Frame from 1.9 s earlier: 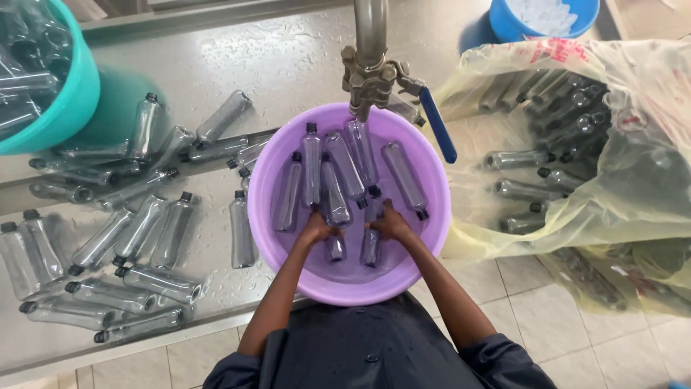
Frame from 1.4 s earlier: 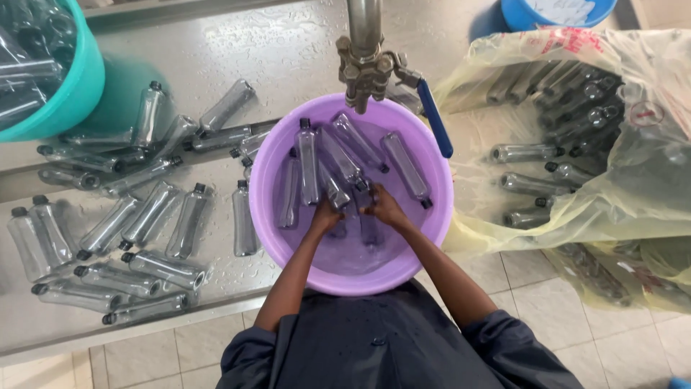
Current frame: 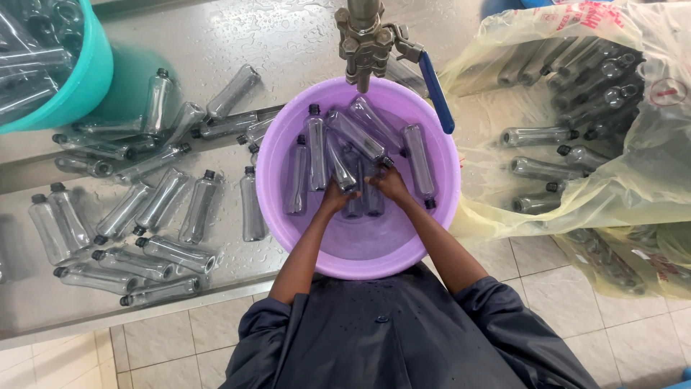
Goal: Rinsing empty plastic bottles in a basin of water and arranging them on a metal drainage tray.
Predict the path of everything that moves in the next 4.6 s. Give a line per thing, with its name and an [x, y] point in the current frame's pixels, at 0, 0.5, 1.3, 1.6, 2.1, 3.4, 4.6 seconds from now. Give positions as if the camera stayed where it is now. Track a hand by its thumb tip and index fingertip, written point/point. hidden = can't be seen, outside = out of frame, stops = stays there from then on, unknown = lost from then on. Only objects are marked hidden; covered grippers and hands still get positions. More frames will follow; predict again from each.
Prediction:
clear plastic bottle with black neck: [351, 197] [351, 197] [351, 198] [356, 194] [359, 192] [340, 204] [333, 259]
clear plastic bottle with black neck: [373, 191] [373, 190] [371, 190] [376, 177] [388, 182] [393, 197] [417, 245]
left hand: [363, 194]/[343, 165] [360, 194]/[343, 169] [366, 182]/[351, 158] [363, 172]/[350, 157] [368, 195]/[340, 150] [326, 175]/[350, 185] [309, 185]/[335, 190]
right hand: [362, 178]/[372, 165] [364, 182]/[371, 163] [356, 178]/[365, 159] [363, 170]/[381, 140] [375, 189]/[416, 140] [387, 173]/[368, 184] [394, 181]/[378, 190]

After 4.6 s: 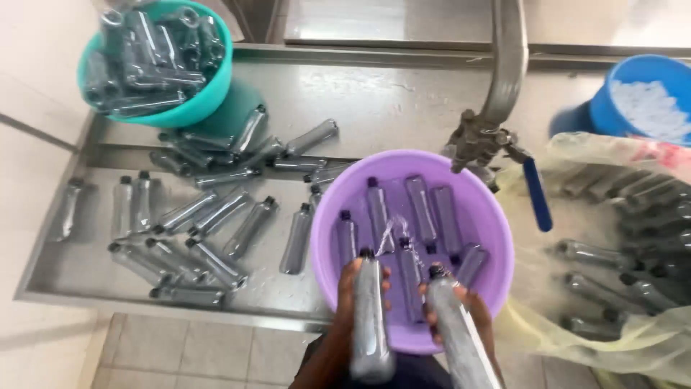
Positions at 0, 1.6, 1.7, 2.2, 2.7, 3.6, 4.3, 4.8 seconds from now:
clear plastic bottle with black neck: [369, 317] [389, 301] [389, 286] [383, 280] [380, 271] [385, 276] [355, 264] [338, 254]
clear plastic bottle with black neck: [458, 330] [457, 311] [451, 300] [450, 339] [463, 317] [352, 271] [320, 267] [300, 260]
clear plastic bottle with black neck: [410, 281] [410, 281] [410, 281] [410, 281] [410, 281] [410, 281] [431, 264] [410, 251]
clear plastic bottle with black neck: [469, 268] [469, 268] [469, 268] [469, 268] [460, 276] [445, 290] [403, 282] [419, 270]
left hand: [366, 237]/[388, 249] [390, 252]/[410, 264] [384, 243]/[403, 257] [383, 242]/[386, 248] [386, 240]/[399, 248] [355, 241]/[378, 253] [316, 237]/[353, 238] [288, 228]/[323, 222]
right hand: [448, 257]/[429, 261] [456, 276]/[422, 281] [445, 266]/[418, 270] [434, 281]/[397, 281] [448, 266]/[403, 259] [452, 286]/[441, 268] [431, 262]/[431, 266] [393, 250]/[408, 260]

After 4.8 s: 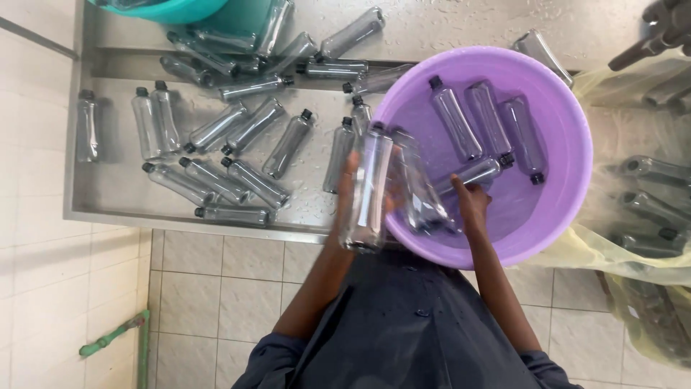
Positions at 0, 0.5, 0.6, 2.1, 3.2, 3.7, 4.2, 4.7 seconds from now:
clear plastic bottle with black neck: [416, 184] [236, 103] [231, 114] [210, 99] stops
clear plastic bottle with black neck: [367, 189] [268, 129] [261, 108] [247, 117] stops
clear plastic bottle with black neck: [470, 176] [468, 181] [464, 182] [445, 175] [445, 175] [443, 174] [444, 174] [455, 166]
clear plastic bottle with black neck: [481, 197] [492, 186] [491, 185] [477, 179] [471, 178] [470, 179] [473, 180] [484, 184]
left hand: [355, 154]/[392, 148] [272, 104]/[235, 97] [294, 100]/[252, 81] [456, 163]/[436, 137] [458, 161]/[435, 138] [458, 161]/[433, 140] [459, 162]/[434, 139] [471, 160]/[450, 125]
right hand: [449, 175]/[461, 184] [446, 187]/[475, 189] [445, 188]/[479, 183] [460, 174]/[486, 150] [460, 174]/[481, 151] [459, 175]/[480, 151] [457, 173]/[480, 148] [477, 173]/[510, 134]

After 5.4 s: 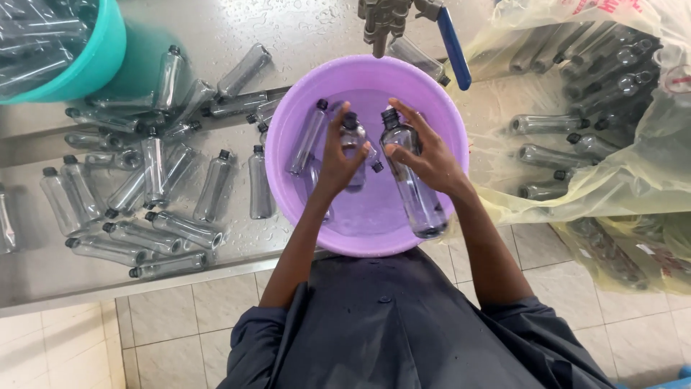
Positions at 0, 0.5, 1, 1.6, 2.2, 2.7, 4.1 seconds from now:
clear plastic bottle with black neck: [352, 151] [361, 154] [358, 155] [354, 166] [356, 144] [361, 153] [346, 206]
clear plastic bottle with black neck: [412, 175] [424, 194] [419, 199] [406, 164] [421, 185] [425, 194] [419, 200]
left hand: [370, 147]/[343, 105] [375, 155]/[360, 118] [373, 157]/[356, 119] [363, 143]/[339, 100] [373, 150]/[356, 107] [380, 161]/[366, 119] [338, 169]/[359, 176]
right hand: [386, 152]/[393, 102] [380, 173]/[371, 125] [375, 175]/[369, 125] [402, 140]/[420, 85] [381, 168]/[378, 112] [381, 171]/[374, 119] [413, 162]/[390, 174]

